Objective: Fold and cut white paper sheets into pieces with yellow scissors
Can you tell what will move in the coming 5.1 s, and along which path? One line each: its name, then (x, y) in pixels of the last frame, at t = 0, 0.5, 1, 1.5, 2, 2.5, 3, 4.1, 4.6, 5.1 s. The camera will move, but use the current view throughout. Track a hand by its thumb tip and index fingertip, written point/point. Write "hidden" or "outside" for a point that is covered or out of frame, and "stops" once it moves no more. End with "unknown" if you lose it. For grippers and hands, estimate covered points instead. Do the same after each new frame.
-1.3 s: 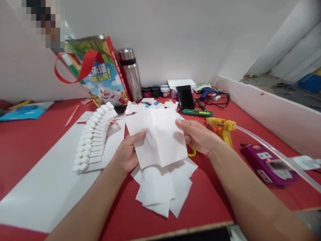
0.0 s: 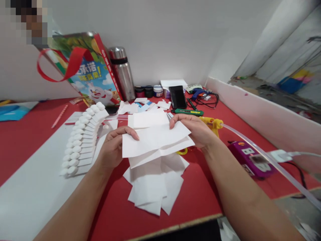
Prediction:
yellow-handled scissors: (183, 151) (183, 151) (183, 151) (183, 151) (183, 151) (183, 151) (183, 151) (178, 134) (186, 134) (170, 137)
white paper sheet: (157, 142) (154, 136) (153, 134) (152, 134) (156, 131) (157, 136) (155, 147) (152, 135) (142, 125) (127, 114)
left hand: (132, 138)/(136, 138) (144, 137)/(139, 126) (141, 132)/(140, 128) (138, 128)/(139, 129) (143, 136)/(141, 135) (141, 137)/(145, 134) (128, 138)/(142, 149) (150, 144)/(149, 132) (139, 132)/(138, 128) (128, 123)/(124, 119)
right hand: (176, 125)/(173, 127) (166, 131)/(166, 118) (165, 134)/(163, 126) (160, 135)/(158, 127) (167, 135)/(162, 128) (171, 134)/(166, 132) (173, 142)/(169, 141) (178, 129)/(182, 128) (182, 138)/(185, 126) (158, 148)/(163, 140)

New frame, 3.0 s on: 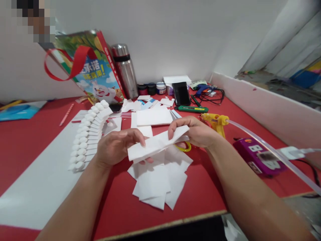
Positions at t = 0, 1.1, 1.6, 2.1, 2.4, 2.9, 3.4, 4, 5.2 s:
yellow-handled scissors: (184, 145) (181, 131) (190, 131) (174, 134) (173, 136) (172, 136) (173, 136) (177, 138) (184, 122)
white paper sheet: (157, 144) (155, 133) (145, 122) (130, 112) (144, 120) (145, 122) (143, 125) (138, 135) (155, 123)
left hand: (132, 135)/(145, 145) (153, 140)/(152, 129) (142, 129)/(141, 125) (131, 120)/(127, 117) (143, 126)/(141, 123) (143, 128)/(141, 124) (144, 128)/(140, 125) (145, 131)/(142, 128) (146, 127)/(147, 118)
right hand: (176, 139)/(172, 138) (181, 126)/(185, 126) (186, 135)/(189, 123) (161, 144)/(166, 137) (161, 147)/(163, 139) (160, 149)/(165, 140) (160, 151)/(167, 141) (166, 151)/(168, 144) (171, 118)/(177, 119)

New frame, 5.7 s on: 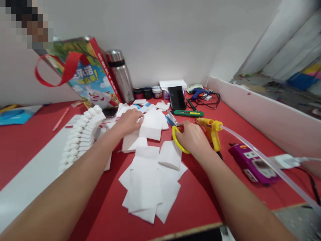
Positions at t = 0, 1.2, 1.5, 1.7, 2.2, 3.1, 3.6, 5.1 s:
yellow-handled scissors: (177, 133) (174, 146) stops
white paper sheet: (150, 130) (147, 125) (144, 161) stops
white paper sheet: (154, 118) (145, 102) (130, 114) (138, 127) (130, 119) (151, 127) (152, 128) (153, 134)
left hand: (141, 121)/(143, 118) (134, 105)/(130, 100) (125, 114)/(117, 106) (128, 121)/(123, 115) (123, 120)/(123, 115) (135, 126)/(135, 121) (133, 127)/(135, 121) (133, 129)/(135, 120)
right hand: (178, 130)/(180, 130) (162, 128)/(157, 131) (163, 114)/(169, 123) (160, 108)/(159, 110) (151, 117)/(147, 120) (161, 123)/(161, 120) (163, 124)/(161, 119) (162, 133)/(164, 125)

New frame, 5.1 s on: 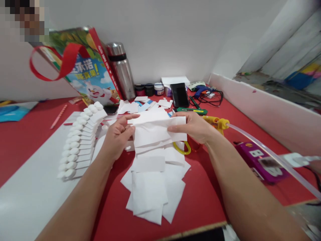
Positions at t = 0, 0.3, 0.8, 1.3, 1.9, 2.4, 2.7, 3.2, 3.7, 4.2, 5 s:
yellow-handled scissors: (183, 146) (183, 146) (183, 146) (183, 146) (183, 146) (183, 146) (183, 146) (179, 133) (191, 125) (182, 141) (179, 141)
white paper sheet: (158, 133) (159, 130) (156, 130) (157, 127) (158, 134) (158, 135) (155, 139) (145, 122) (143, 121) (140, 117) (149, 121)
left hand: (137, 128)/(139, 118) (139, 128)/(141, 126) (144, 131)/(140, 121) (143, 130)/(143, 123) (138, 139)/(142, 138) (151, 143)/(144, 137) (153, 143)/(154, 138) (147, 130)/(143, 119) (144, 130)/(141, 116) (141, 129)/(138, 111) (149, 135)/(146, 116)
right hand: (168, 131)/(169, 123) (168, 128)/(166, 123) (167, 130)/(165, 125) (171, 128)/(168, 122) (180, 125)/(176, 124) (168, 130)/(170, 124) (165, 130)/(166, 127) (186, 138)/(184, 128) (180, 130)/(181, 124) (169, 151)/(171, 143) (164, 150)/(172, 147)

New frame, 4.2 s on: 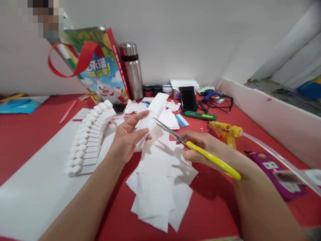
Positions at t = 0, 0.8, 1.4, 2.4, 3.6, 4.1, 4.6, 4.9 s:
yellow-handled scissors: (195, 147) (193, 147) (193, 148) (202, 148) (195, 141) (196, 138) (194, 141) (195, 147)
white paper sheet: (151, 118) (162, 124) (162, 125) (158, 137) (166, 140) (162, 163) (173, 162) (173, 162)
left hand: (152, 131)/(149, 113) (160, 138)/(157, 118) (159, 138)/(157, 116) (158, 140)/(160, 120) (167, 139)/(169, 134) (165, 144)/(168, 140) (165, 145)/(170, 142) (166, 150)/(169, 151)
right hand: (180, 156)/(181, 148) (176, 155)/(182, 152) (176, 158)/(180, 152) (181, 155)/(183, 149) (190, 133)/(190, 131) (194, 138)/(195, 135) (194, 140)/(196, 139) (188, 130)/(190, 134)

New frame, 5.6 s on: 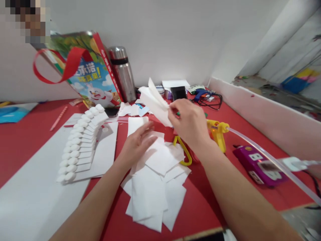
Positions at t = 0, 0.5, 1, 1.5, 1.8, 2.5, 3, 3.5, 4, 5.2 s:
white paper sheet: (156, 104) (165, 109) (182, 95) (152, 124) (152, 127) (148, 122) (149, 128) (150, 135) (152, 133) (155, 130)
left hand: (154, 136)/(153, 124) (141, 129)/(137, 121) (133, 119)/(138, 119) (142, 127)/(135, 116) (141, 126)/(125, 108) (138, 127)/(133, 117) (137, 126)/(139, 119) (128, 119)/(125, 125) (130, 127)/(133, 125) (145, 132)/(142, 128)
right hand: (170, 111)/(167, 113) (187, 100)/(186, 102) (199, 93)/(192, 94) (169, 116)/(170, 115) (166, 121)/(164, 105) (166, 121)/(165, 116) (169, 117)/(168, 117) (165, 116)/(163, 115) (162, 124)/(164, 122) (170, 129)/(166, 121)

